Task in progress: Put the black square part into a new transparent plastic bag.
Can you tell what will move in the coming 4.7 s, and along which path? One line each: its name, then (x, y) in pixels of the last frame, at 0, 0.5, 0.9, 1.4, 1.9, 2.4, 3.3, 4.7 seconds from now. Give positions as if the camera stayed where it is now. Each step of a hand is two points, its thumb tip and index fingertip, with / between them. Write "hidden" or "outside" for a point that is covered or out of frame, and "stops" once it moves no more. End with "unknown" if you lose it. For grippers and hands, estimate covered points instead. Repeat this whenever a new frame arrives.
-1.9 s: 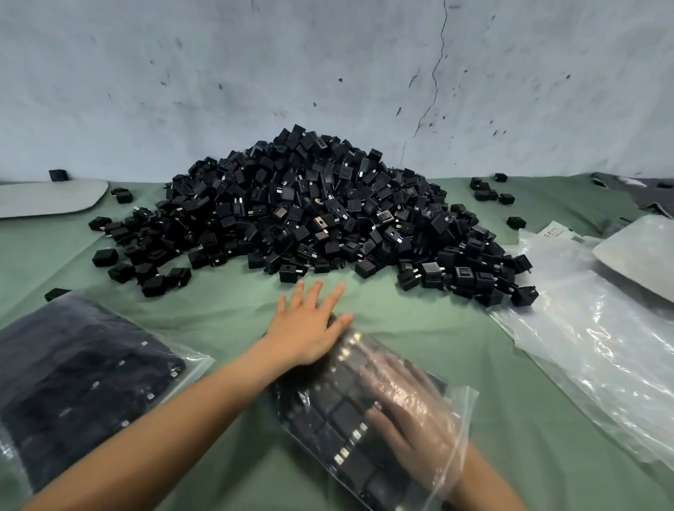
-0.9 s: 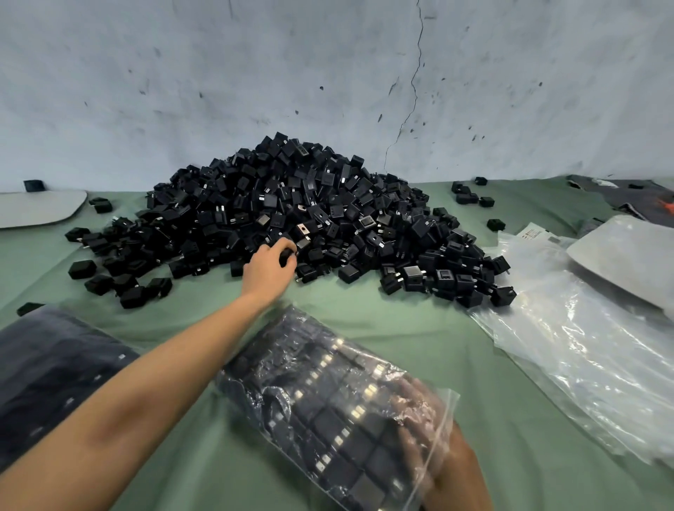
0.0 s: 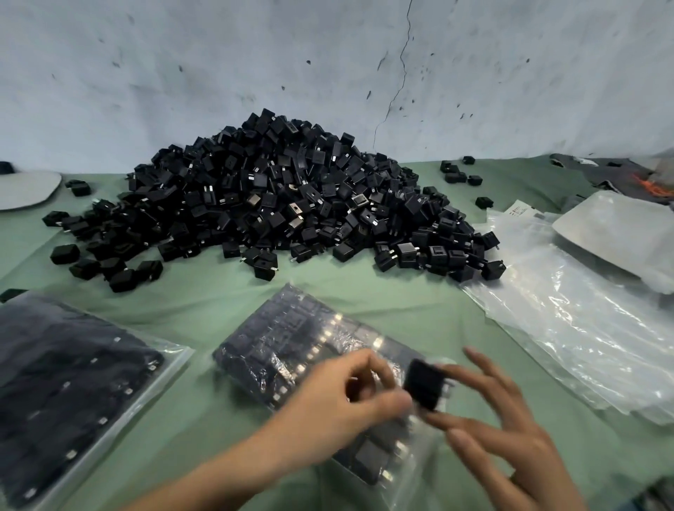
clear zip bag of black parts: (326, 379) (332, 377) (336, 385) (337, 383) (343, 386) (343, 385) (327, 384) (327, 384)
black square charger plug: (264, 271) (264, 271) (264, 271) (264, 271) (264, 271) (264, 271) (260, 273) (443, 323)
left hand: (414, 393)/(397, 391) (438, 440)/(428, 418) (331, 336)/(333, 333) (225, 327)/(235, 303) (217, 321)/(231, 304) (235, 320)/(238, 298) (218, 299)/(229, 287) (211, 299)/(223, 286)
right hand: (446, 415)/(413, 414) (430, 474)/(413, 464) (398, 460)/(365, 435) (365, 421)/(336, 389) (314, 406)/(286, 368) (354, 407)/(338, 396) (245, 276)/(251, 262) (470, 316)/(447, 312)

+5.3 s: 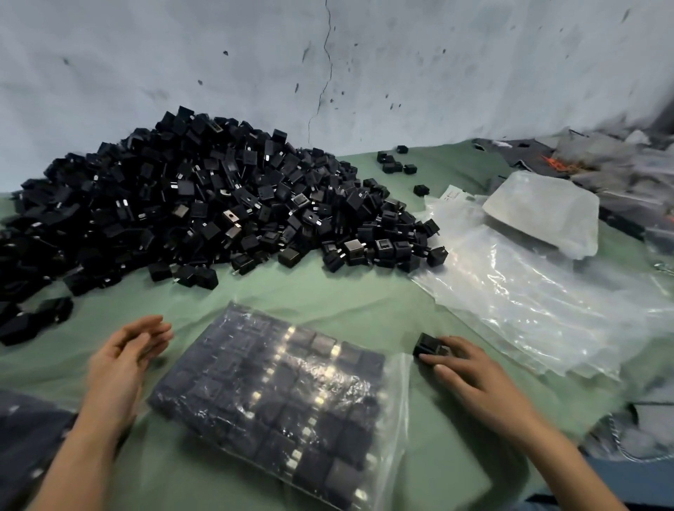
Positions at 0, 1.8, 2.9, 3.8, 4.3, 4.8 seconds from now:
clear zip bag of black parts: (290, 400) hidden (292, 429) stops
black square charger plug: (206, 278) (206, 278) (207, 279) (342, 368) (361, 381) (412, 417)

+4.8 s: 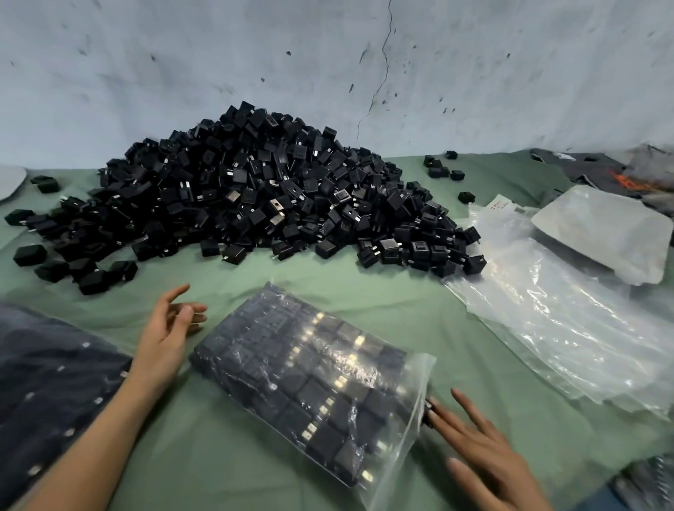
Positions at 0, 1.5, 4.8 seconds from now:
clear zip bag of black parts: (314, 385) (280, 368) (283, 367)
left hand: (188, 306)/(191, 284) (215, 294)/(246, 294) (190, 313)/(217, 302)
right hand: (436, 452)/(428, 407) (310, 375)/(295, 332) (313, 359)/(325, 314)

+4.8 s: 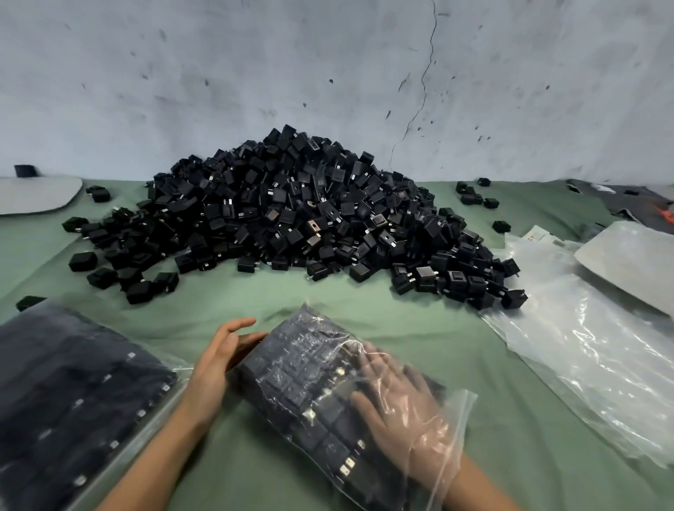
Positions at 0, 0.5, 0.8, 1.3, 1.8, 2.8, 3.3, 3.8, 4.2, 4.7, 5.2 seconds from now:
black square charger plug: hidden hidden hidden hidden (366, 285) (491, 404) (507, 431) hidden hidden hidden hidden
black square charger plug: hidden hidden hidden hidden (369, 318) (229, 352) (222, 347) hidden hidden hidden hidden
black square charger plug: hidden hidden hidden hidden (345, 325) (200, 377) (197, 374) hidden hidden hidden hidden
left hand: (234, 331)/(258, 321) (281, 299)/(277, 274) (345, 277)/(340, 245) (349, 280)/(334, 264) (365, 298)/(372, 293) (216, 324)/(262, 326) (206, 323)/(253, 322) unknown

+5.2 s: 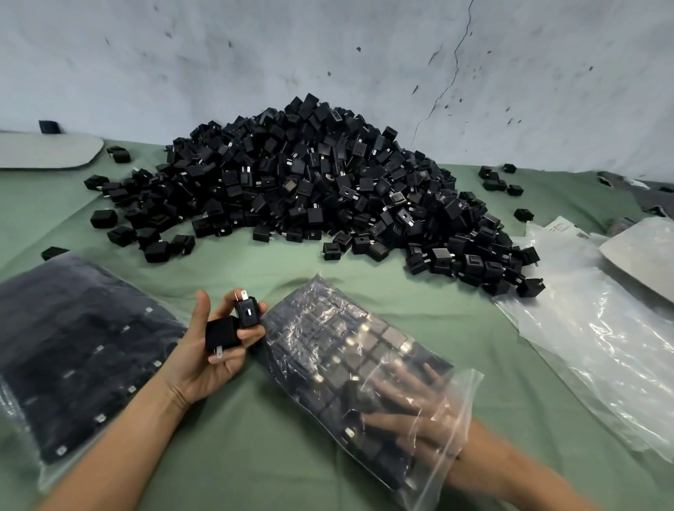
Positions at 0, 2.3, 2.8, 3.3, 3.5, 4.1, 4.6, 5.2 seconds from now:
clear zip bag of black parts: hidden (373, 385) (371, 384) (372, 383) (372, 381) (381, 387) (381, 387) (360, 377)
black square charger plug: hidden hidden (395, 385) (356, 367) hidden hidden hidden hidden
black square charger plug: hidden (238, 328) (229, 344) (242, 340) (254, 334) (450, 374) (506, 436) hidden

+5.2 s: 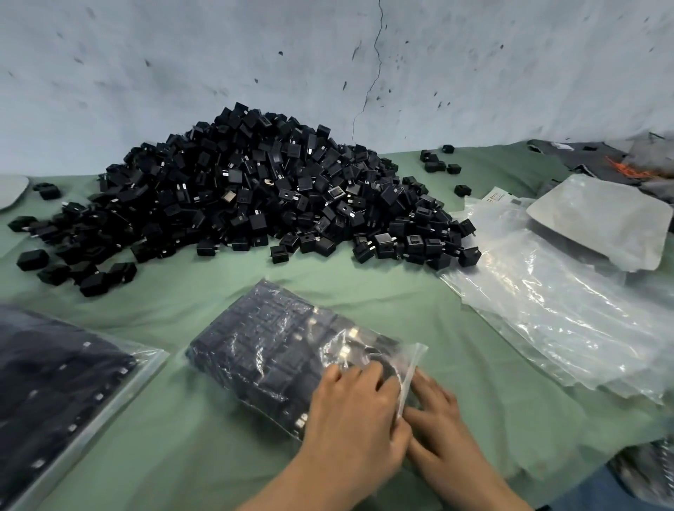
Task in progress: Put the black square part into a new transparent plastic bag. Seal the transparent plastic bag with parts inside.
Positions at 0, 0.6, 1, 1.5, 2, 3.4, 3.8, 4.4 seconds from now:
clear zip bag of black parts: (300, 369) (311, 377) (310, 373) (311, 376) (309, 377) (309, 374) (308, 375) (307, 368)
left hand: (409, 451)/(391, 435) (294, 333)/(280, 288) (293, 336)/(288, 295) (293, 338)/(289, 296) (322, 328)/(320, 292) (420, 342)/(417, 343) (422, 342)/(419, 343) (418, 329)/(417, 332)
right hand: (390, 422)/(367, 407) (350, 408)/(335, 369) (341, 386)/(330, 362) (331, 384)/(315, 358) (396, 401)/(379, 379) (408, 353)/(410, 356) (409, 355)/(411, 357) (401, 368)/(405, 374)

